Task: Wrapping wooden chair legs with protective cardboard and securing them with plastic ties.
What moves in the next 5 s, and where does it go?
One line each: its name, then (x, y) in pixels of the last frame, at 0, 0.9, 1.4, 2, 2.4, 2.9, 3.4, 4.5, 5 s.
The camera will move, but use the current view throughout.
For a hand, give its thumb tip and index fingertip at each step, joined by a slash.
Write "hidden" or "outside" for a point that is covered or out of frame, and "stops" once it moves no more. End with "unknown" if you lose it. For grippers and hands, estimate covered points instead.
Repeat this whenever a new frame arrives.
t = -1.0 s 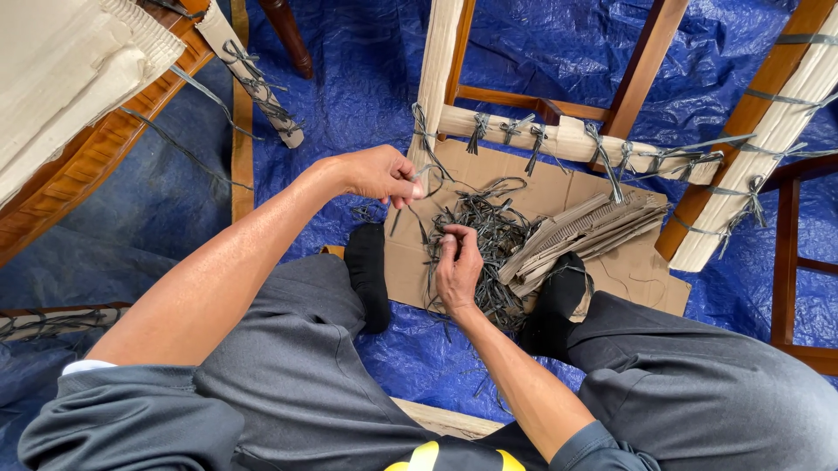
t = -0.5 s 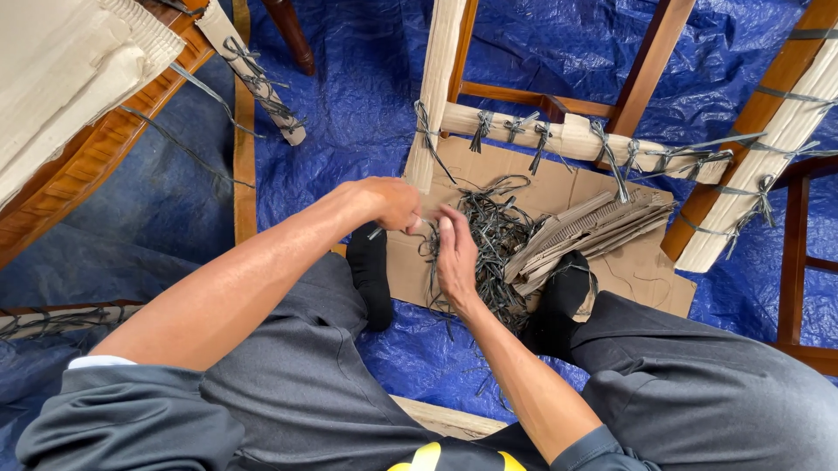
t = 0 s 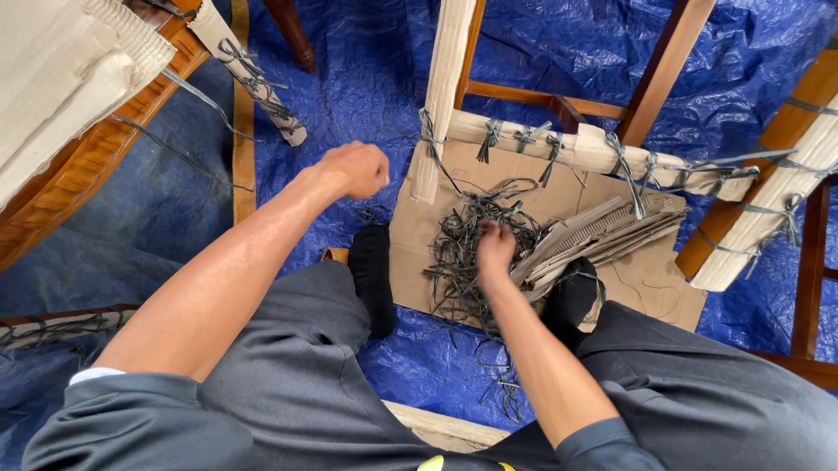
short grey plastic tie: (412, 200) (395, 156) (408, 168) (426, 182) (427, 187) (423, 201) (437, 186) (440, 188) (442, 191)
knotted grey plastic tie: (432, 145) (426, 147) (429, 144) (429, 139) (430, 138) (430, 137) (428, 126) (429, 132) (433, 137)
left hand: (386, 185)/(385, 185) (386, 151)/(388, 154) (399, 163)/(400, 166) (411, 187)/(407, 189) (407, 188)/(406, 193) (409, 204)/(406, 208) (446, 193)/(440, 195) (422, 159)/(426, 163) (434, 165)/(427, 180)
right hand: (485, 216)/(472, 223) (466, 182)/(461, 188) (436, 204)/(435, 207) (434, 189)/(437, 186) (438, 192)/(438, 179) (437, 186)/(432, 172) (429, 195)/(434, 189) (430, 185)/(429, 174) (433, 189)/(438, 181)

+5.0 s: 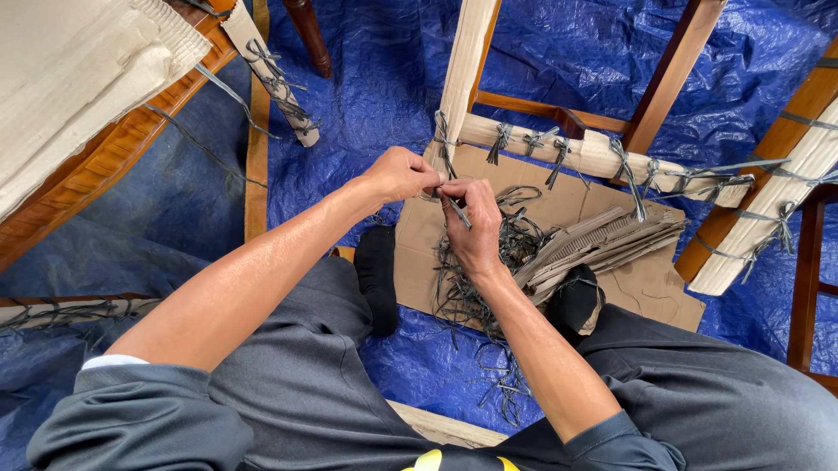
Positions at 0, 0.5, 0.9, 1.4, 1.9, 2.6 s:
short grey plastic tie: (449, 201) (418, 154) (414, 167) (430, 195) (433, 177) (435, 177)
left hand: (441, 177)/(433, 191) (401, 131)/(400, 138) (395, 133)/(395, 141) (424, 182)/(426, 171) (430, 190)/(421, 183) (432, 192)/(418, 186)
right hand: (441, 199)/(447, 192) (458, 203)/(460, 210) (473, 201)/(474, 212) (434, 210)/(443, 216) (415, 215)/(426, 207) (428, 192)/(433, 186)

